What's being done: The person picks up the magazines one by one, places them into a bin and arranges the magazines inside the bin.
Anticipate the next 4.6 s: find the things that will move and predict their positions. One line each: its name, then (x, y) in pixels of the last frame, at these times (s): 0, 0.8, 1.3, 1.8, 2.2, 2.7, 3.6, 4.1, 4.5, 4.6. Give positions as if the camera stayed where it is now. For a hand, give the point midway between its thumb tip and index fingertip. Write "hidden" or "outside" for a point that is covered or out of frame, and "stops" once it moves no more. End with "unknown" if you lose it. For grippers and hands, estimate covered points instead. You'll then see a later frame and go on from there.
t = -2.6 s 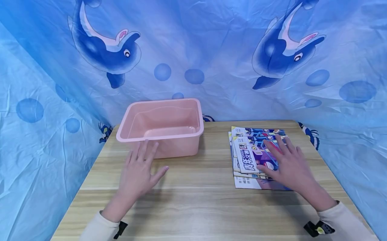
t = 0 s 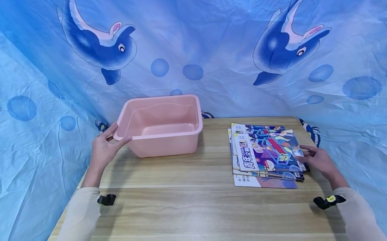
purple illustrated magazine: (269, 151) (270, 146) (264, 141) (258, 135) (254, 132) (229, 129) (198, 138) (192, 143) (187, 145) (187, 145)
left hand: (118, 131) (118, 129) (130, 138) (154, 165) stops

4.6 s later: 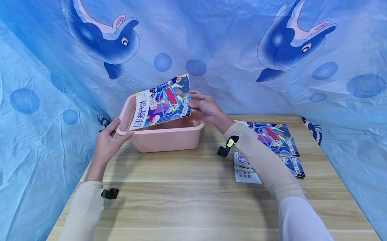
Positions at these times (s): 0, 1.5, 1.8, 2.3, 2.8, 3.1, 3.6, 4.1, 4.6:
purple illustrated magazine: (162, 103) (168, 117) (174, 123) stops
right hand: (183, 98) (172, 105) (180, 98) (209, 93) (249, 104) (269, 115) (287, 134) (291, 142) (290, 144)

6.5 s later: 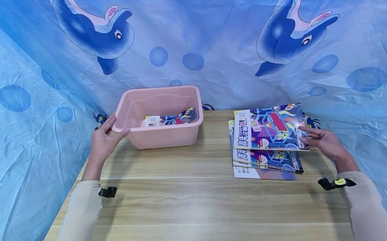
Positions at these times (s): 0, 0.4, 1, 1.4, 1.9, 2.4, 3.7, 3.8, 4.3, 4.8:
purple illustrated magazine: (270, 129) (268, 123) (262, 106) (250, 95) (226, 88) (202, 91) (167, 102) (166, 101) (159, 103) (163, 110)
right hand: (298, 133) (300, 128) (297, 111) (286, 100) (259, 94) (233, 93) (189, 97) (187, 97) (178, 99) (171, 102)

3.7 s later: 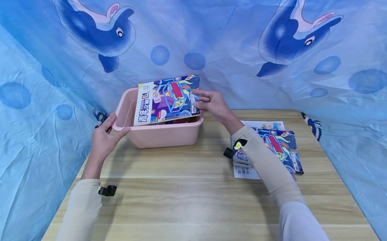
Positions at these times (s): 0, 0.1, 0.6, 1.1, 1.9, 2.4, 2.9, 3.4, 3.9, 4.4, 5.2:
purple illustrated magazine: (167, 101) (167, 100) (160, 102) (164, 110) (172, 118) stops
right hand: (190, 96) (189, 97) (179, 99) (172, 101) (188, 94) (227, 95) (260, 116) (283, 134) (294, 145) (294, 149) (297, 151)

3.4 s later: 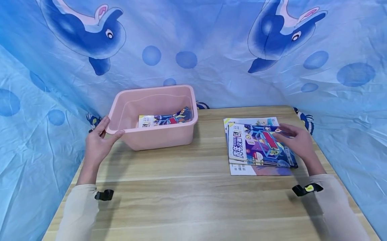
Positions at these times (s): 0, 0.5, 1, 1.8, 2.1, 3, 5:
right hand: (276, 129) (287, 140) (288, 144) (290, 146) (292, 146) (293, 143) unknown

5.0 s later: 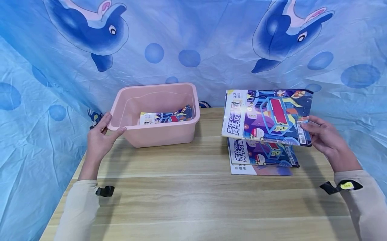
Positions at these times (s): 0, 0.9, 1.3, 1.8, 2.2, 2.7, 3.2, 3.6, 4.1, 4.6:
purple illustrated magazine: hidden (243, 92) (229, 87) (211, 84) (211, 84) (212, 84) (215, 85) (218, 86) (213, 90) (215, 97)
left hand: (111, 119) (111, 119) (112, 119) (112, 119) (125, 111) (140, 108) (151, 103) (160, 99) stops

